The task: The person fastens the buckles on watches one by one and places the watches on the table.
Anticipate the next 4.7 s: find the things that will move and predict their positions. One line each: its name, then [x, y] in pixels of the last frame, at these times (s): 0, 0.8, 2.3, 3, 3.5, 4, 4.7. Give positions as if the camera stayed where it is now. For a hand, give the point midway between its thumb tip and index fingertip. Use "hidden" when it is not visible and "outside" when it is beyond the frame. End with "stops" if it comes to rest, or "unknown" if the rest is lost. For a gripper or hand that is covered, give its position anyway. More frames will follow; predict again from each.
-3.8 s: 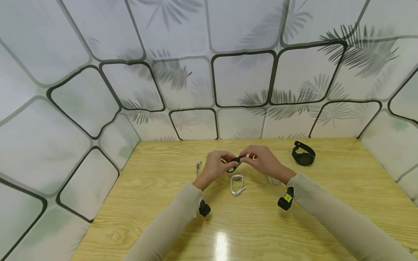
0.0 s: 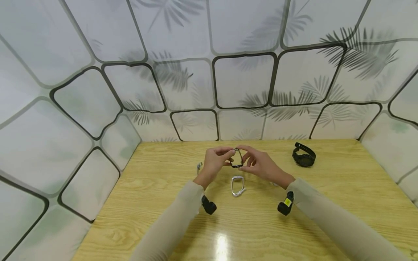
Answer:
left hand: [235, 150] [238, 158] [238, 157] [237, 159] [237, 160] [237, 159] [221, 152]

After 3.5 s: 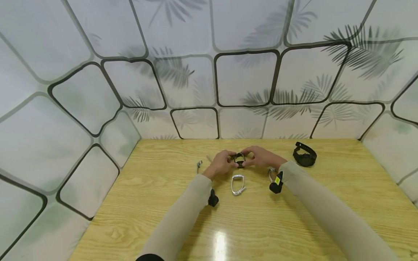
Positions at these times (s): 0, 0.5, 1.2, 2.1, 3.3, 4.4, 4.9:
left hand: [237, 159] [237, 158] [221, 151] [196, 155] [197, 168] [201, 173] [200, 173]
right hand: [241, 158] [241, 157] [241, 150] [224, 148] [208, 164] [207, 169] [206, 169]

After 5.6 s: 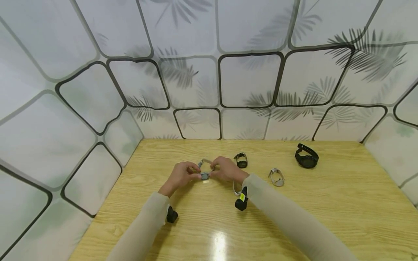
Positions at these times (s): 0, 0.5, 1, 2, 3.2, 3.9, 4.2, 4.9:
gray-blue strap watch: [205, 170] [207, 169] [210, 165] [214, 162] [217, 164] [218, 165] [218, 167] [218, 170]
left hand: [202, 174] [202, 172] [205, 168] [211, 166] [212, 163] stops
right hand: [209, 171] [212, 168] [215, 164] [219, 158] [221, 158] [223, 154] [223, 155] [222, 158]

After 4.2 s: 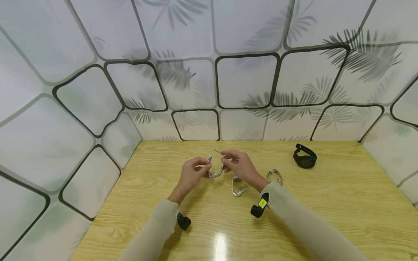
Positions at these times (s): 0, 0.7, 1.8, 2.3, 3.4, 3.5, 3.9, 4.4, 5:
gray-blue strap watch: [216, 167] [216, 171] [216, 173] [215, 174] stops
right hand: [221, 156] [220, 159] [219, 163] [217, 166] stops

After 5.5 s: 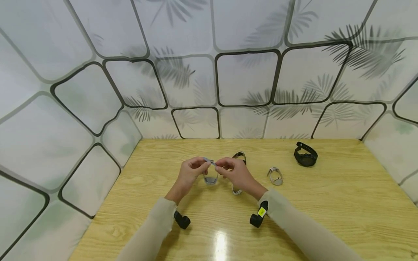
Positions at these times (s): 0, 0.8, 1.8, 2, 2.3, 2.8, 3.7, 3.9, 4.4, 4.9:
right hand: [214, 167] [213, 170] [212, 169] [212, 169] [214, 163] [210, 158] [212, 159] [214, 157] [217, 156] [218, 155]

